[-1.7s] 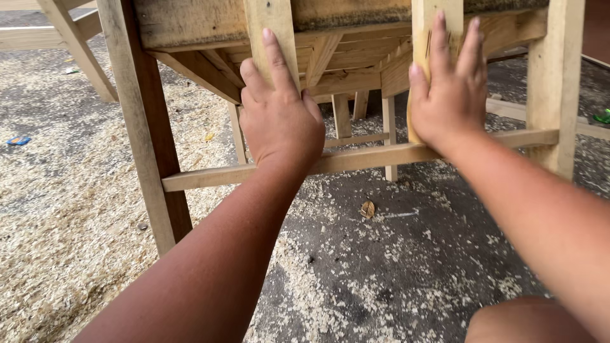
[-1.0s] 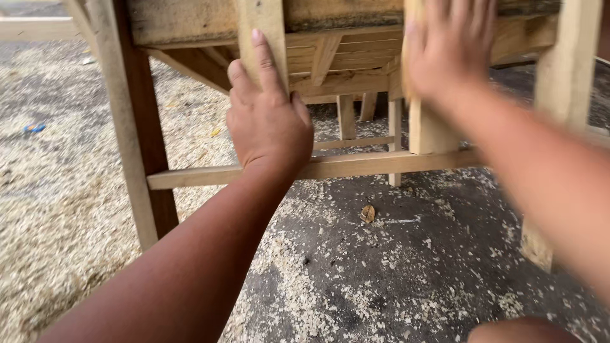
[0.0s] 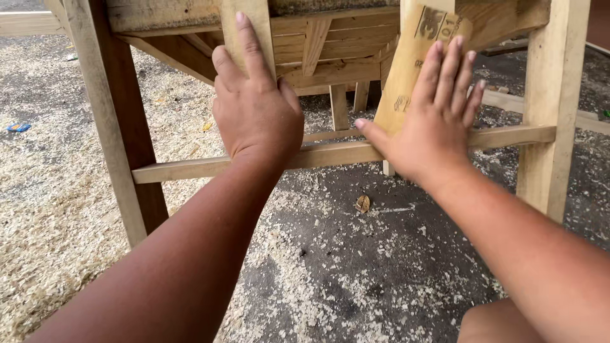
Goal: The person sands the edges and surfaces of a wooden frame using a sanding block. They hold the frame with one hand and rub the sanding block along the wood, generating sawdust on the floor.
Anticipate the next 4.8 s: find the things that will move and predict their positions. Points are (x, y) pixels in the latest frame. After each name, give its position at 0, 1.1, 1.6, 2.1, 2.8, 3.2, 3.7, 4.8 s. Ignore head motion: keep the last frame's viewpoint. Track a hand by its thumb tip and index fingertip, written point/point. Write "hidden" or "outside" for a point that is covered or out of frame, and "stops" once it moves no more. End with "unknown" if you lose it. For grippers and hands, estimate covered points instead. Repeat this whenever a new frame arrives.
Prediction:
sandpaper sheet: (416, 71) (440, 80) (431, 85) (416, 92) hidden hidden hidden (407, 74)
wooden chair frame: (329, 52) (330, 65) (333, 66) (324, 64) (325, 65) (328, 64) (339, 62) (335, 68)
left hand: (273, 83)/(227, 7) (261, 88)/(231, 24) (257, 88)/(228, 24) (262, 85)/(230, 18) (259, 87)/(228, 19) (264, 89)/(228, 20) (256, 88)/(225, 20) (257, 88)/(229, 19)
right hand: (371, 119)/(443, 48) (407, 138)/(412, 96) (393, 133)/(401, 92) (396, 85)/(413, 42) (428, 43)/(450, 43) (455, 44)/(453, 61) (433, 41)/(429, 56) (393, 73)/(410, 41)

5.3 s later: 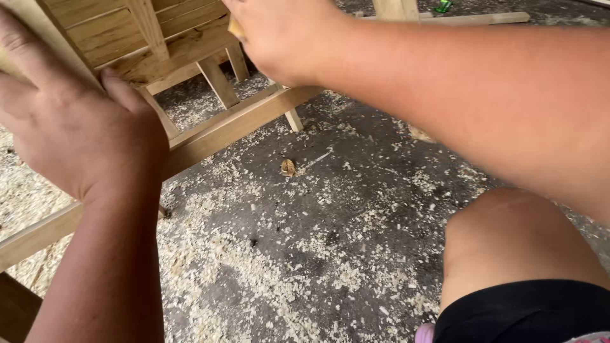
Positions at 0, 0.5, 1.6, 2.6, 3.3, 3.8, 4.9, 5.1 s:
sandpaper sheet: hidden hidden (176, 131) (178, 123) (234, 99) (207, 122) (226, 101) (170, 126)
wooden chair frame: (186, 43) (192, 32) (178, 39) (180, 46) (184, 32) (195, 44) (182, 62) (188, 54)
left hand: (93, 97)/outside (95, 101)/outside (61, 76)/outside (65, 83)/outside (71, 80)/outside (89, 53)/(98, 87) (105, 79)/(20, 62) (106, 82)/(4, 61)

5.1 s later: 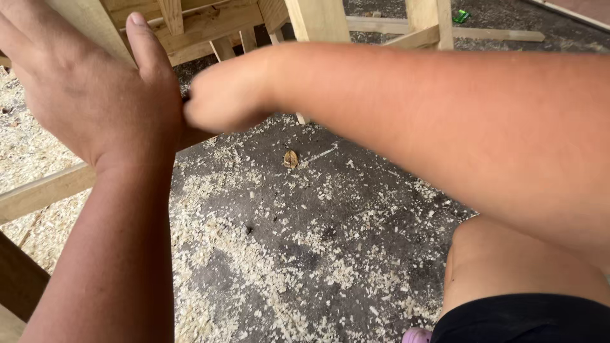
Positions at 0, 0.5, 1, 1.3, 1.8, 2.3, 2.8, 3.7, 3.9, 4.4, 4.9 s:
sandpaper sheet: (187, 97) hidden hidden hidden hidden hidden hidden (223, 87) (206, 96) (190, 96) (238, 75)
wooden chair frame: (214, 24) (218, 20) (211, 19) (202, 20) (207, 36) (203, 25) (208, 15) (207, 14) (209, 15) (206, 24) (200, 25)
left hand: (125, 43)/(22, 2) (120, 40)/(21, 3) (119, 43)/(38, 21) (107, 31)/(58, 32) (115, 26)/(71, 27) (107, 38)/(16, 4) (113, 9)/outside (101, 36)/outside (99, 26)/outside (105, 32)/outside (96, 33)/outside
right hand: (206, 110)/(226, 119) (231, 95)/(254, 100) (236, 110)/(246, 118) (241, 101)/(249, 107) (267, 102)/(277, 104) (243, 104)/(260, 106) (234, 98)/(254, 105) (215, 91)/(247, 104) (200, 102)/(230, 116) (200, 104)/(218, 112) (228, 89)/(256, 98)

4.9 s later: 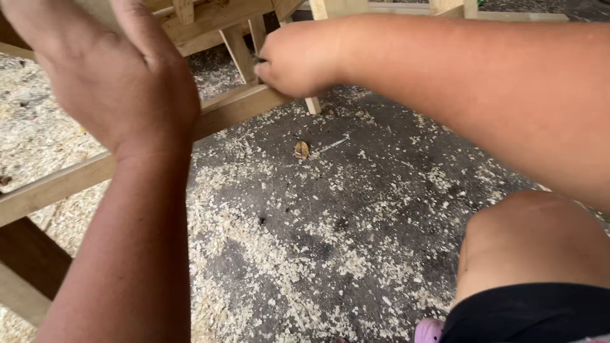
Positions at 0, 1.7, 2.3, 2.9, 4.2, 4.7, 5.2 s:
sandpaper sheet: (260, 65) (388, 22) (393, 22) (383, 33) hidden (100, 130) hidden
wooden chair frame: (224, 14) hidden (233, 3) outside hidden (228, 54) outside
right hand: (251, 80)/(278, 89) (396, 20)/(399, 26) (404, 19)/(422, 30) (392, 21)/(398, 34) (230, 118)/(242, 9) unknown

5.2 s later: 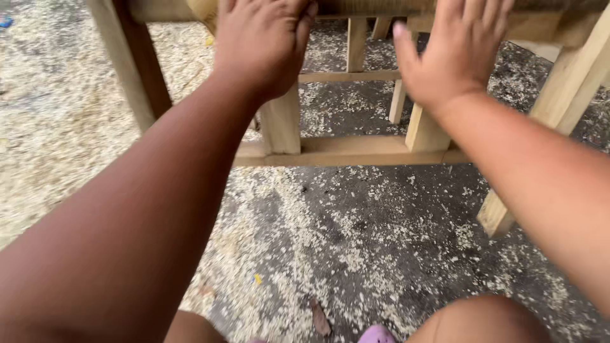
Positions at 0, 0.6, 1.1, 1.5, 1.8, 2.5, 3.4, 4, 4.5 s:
sandpaper sheet: hidden hidden outside outside outside (223, 54) outside outside outside
wooden chair frame: (354, 60) outside stops

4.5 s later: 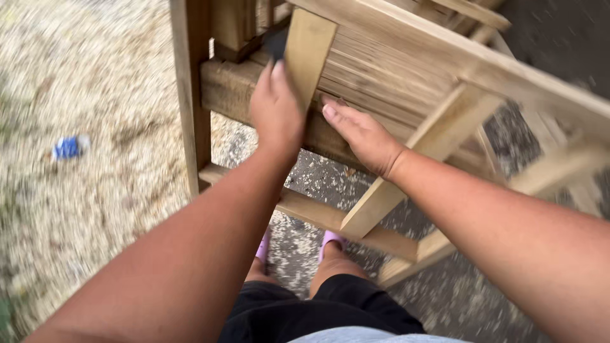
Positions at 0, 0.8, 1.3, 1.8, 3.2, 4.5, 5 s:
sandpaper sheet: (276, 46) (337, 118) (334, 123) (327, 92) (325, 85) (298, 155) (293, 170)
left hand: (281, 60)/(283, 52) (308, 91)/(329, 100) (295, 89)/(306, 102) (282, 19)/(322, 52) (290, 19)/(300, 27) (290, 23)/(302, 23) (308, 49)/(318, 57)
right hand: (330, 112)/(320, 102) (340, 149)/(329, 149) (327, 143)/(321, 138) (325, 97)/(330, 91) (322, 75)/(332, 61) (286, 162)/(293, 153) (283, 174)/(287, 167)

